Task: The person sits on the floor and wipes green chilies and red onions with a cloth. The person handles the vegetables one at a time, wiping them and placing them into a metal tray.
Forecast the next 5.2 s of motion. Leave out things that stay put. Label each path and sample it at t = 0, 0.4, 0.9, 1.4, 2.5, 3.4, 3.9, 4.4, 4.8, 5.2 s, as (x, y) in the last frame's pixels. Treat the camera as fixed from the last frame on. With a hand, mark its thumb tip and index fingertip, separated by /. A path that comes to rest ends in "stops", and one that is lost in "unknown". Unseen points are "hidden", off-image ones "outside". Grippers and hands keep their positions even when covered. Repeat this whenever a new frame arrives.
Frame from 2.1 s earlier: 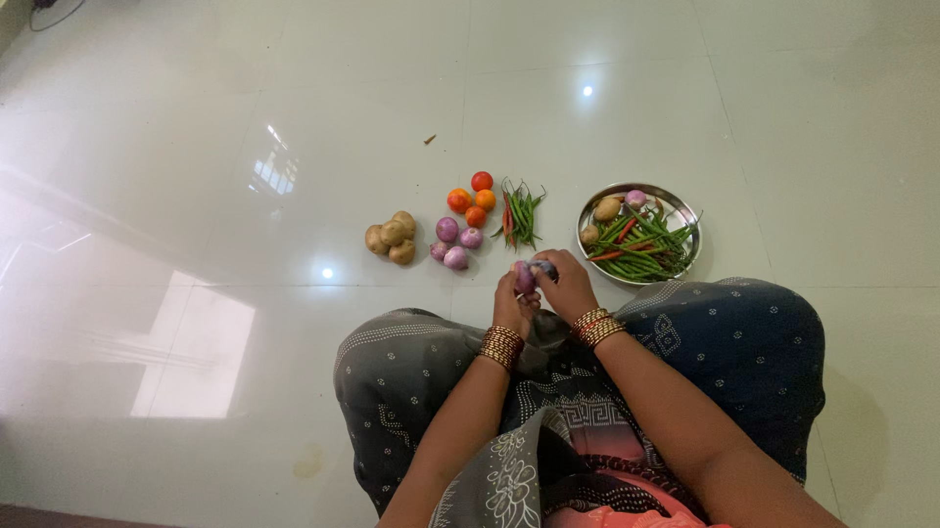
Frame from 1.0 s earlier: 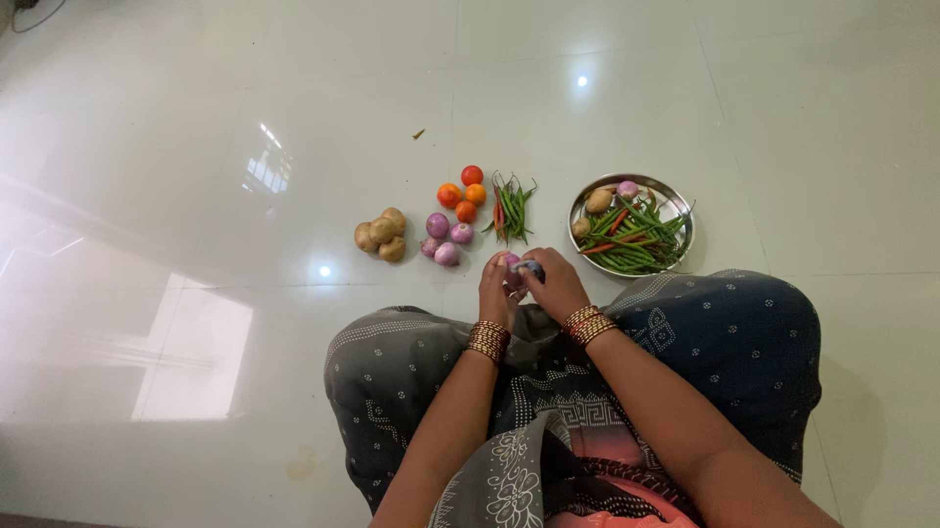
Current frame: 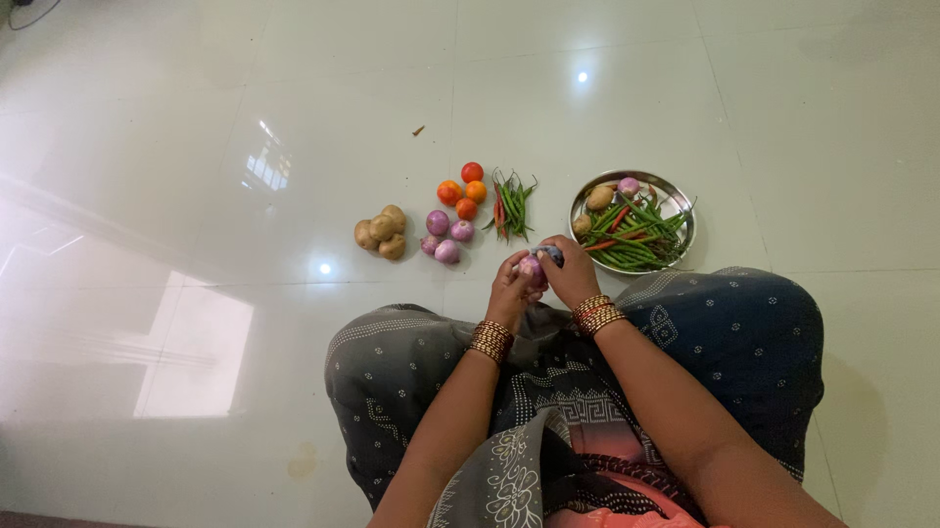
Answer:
red onion: (530, 270) (513, 264) (504, 264) (532, 269) (527, 270) (517, 265) (527, 268) (509, 261) (527, 270) (515, 264)
small blue-grey cloth: (551, 255) (535, 263) (529, 264) (551, 254) (543, 258) (531, 264) (543, 255) (525, 263) (545, 252) (527, 261)
left hand: (528, 268)/(527, 253) (509, 262)/(507, 248) (502, 259)/(501, 252) (535, 272)/(527, 253) (526, 269)/(521, 255) (513, 260)/(515, 252) (520, 264)/(523, 255) (501, 258)/(509, 252) (519, 264)/(524, 254) (505, 258)/(516, 250)
right hand: (540, 254)/(544, 247) (526, 266)/(527, 254) (522, 268)/(523, 256) (541, 255)/(541, 245) (544, 261)/(537, 250) (537, 262)/(529, 258) (541, 261)/(534, 245) (527, 268)/(524, 251) (538, 258)/(540, 238) (526, 267)/(524, 247)

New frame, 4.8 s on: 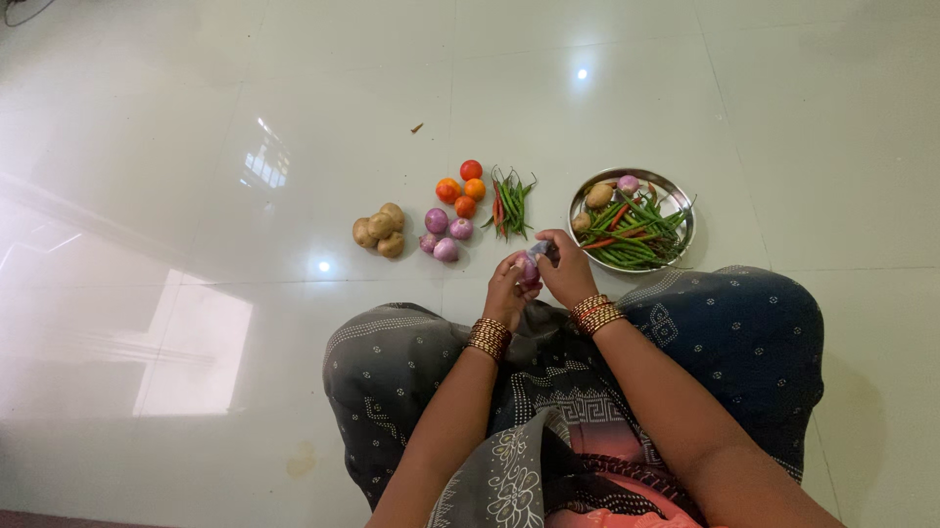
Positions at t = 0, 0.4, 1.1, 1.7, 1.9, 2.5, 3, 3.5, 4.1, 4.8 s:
red onion: (527, 268) (515, 262) (519, 266) (515, 260) (528, 269) (523, 265) (506, 261) (526, 264) stops
small blue-grey cloth: (545, 251) (527, 260) (531, 258) (529, 259) (542, 253) (537, 255) (521, 268) (544, 251) stops
right hand: (538, 257)/(540, 237) (527, 266)/(525, 245) (531, 264)/(530, 246) (531, 264)/(528, 246) (539, 256)/(538, 240) (535, 258)/(533, 242) (521, 271)/(518, 254) (540, 256)/(542, 240) stops

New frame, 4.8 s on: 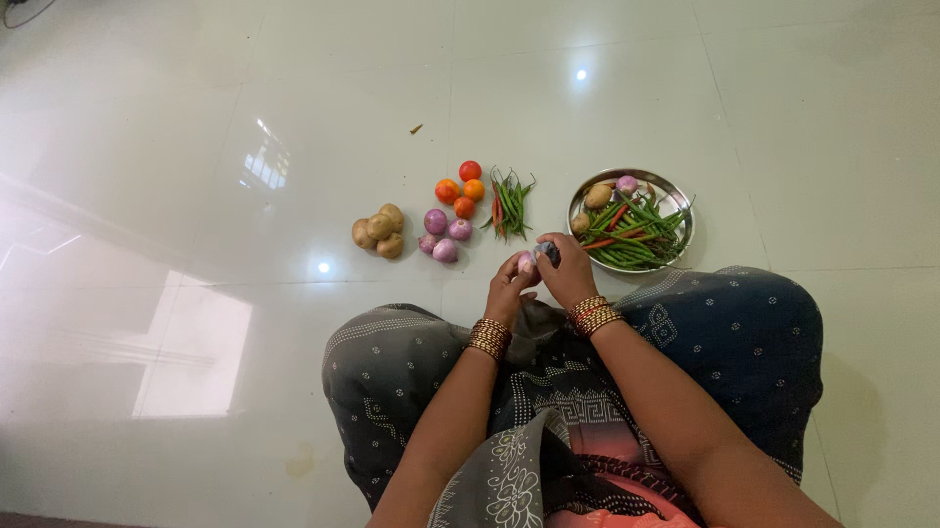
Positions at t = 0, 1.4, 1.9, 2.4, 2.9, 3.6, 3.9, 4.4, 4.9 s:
red onion: (527, 264) (528, 266) (520, 263) (508, 264) (526, 272) (528, 274) (506, 266) (519, 270) (525, 271)
small blue-grey cloth: (546, 252) (547, 251) (538, 256) (524, 267) (548, 253) (546, 254) (528, 264) (541, 256) (545, 254)
left hand: (526, 267)/(526, 254) (530, 270)/(524, 250) (519, 264)/(520, 252) (505, 260)/(507, 251) (527, 270)/(528, 260) (521, 265)/(527, 261) (507, 261)/(506, 257) (519, 265)/(514, 260) (526, 270)/(522, 259)
right hand: (539, 255)/(542, 242) (539, 256)/(543, 240) (530, 260)/(535, 244) (518, 274)/(519, 256) (540, 258)/(542, 246) (538, 258)/(539, 244) (525, 270)/(523, 255) (534, 260)/(535, 246) (538, 258)/(540, 243)

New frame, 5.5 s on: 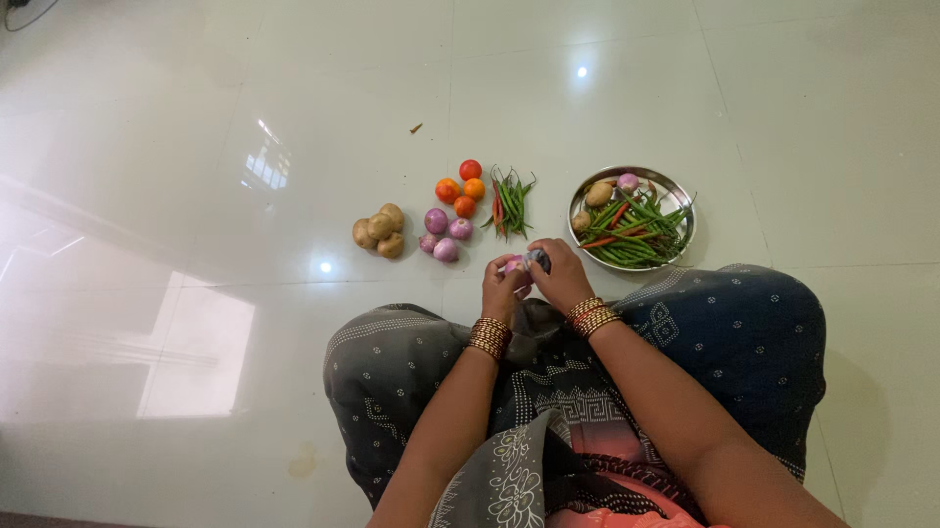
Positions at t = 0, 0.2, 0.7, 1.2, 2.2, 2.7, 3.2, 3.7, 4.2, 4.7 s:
left hand: (519, 267)/(512, 258) (528, 271)/(516, 262) (523, 269)/(514, 259) (508, 262)/(501, 254) (526, 267)/(520, 263) (510, 262)/(507, 256) (505, 261)/(497, 257) (526, 265)/(518, 260) (511, 263)/(514, 258) (495, 264)/(504, 257)

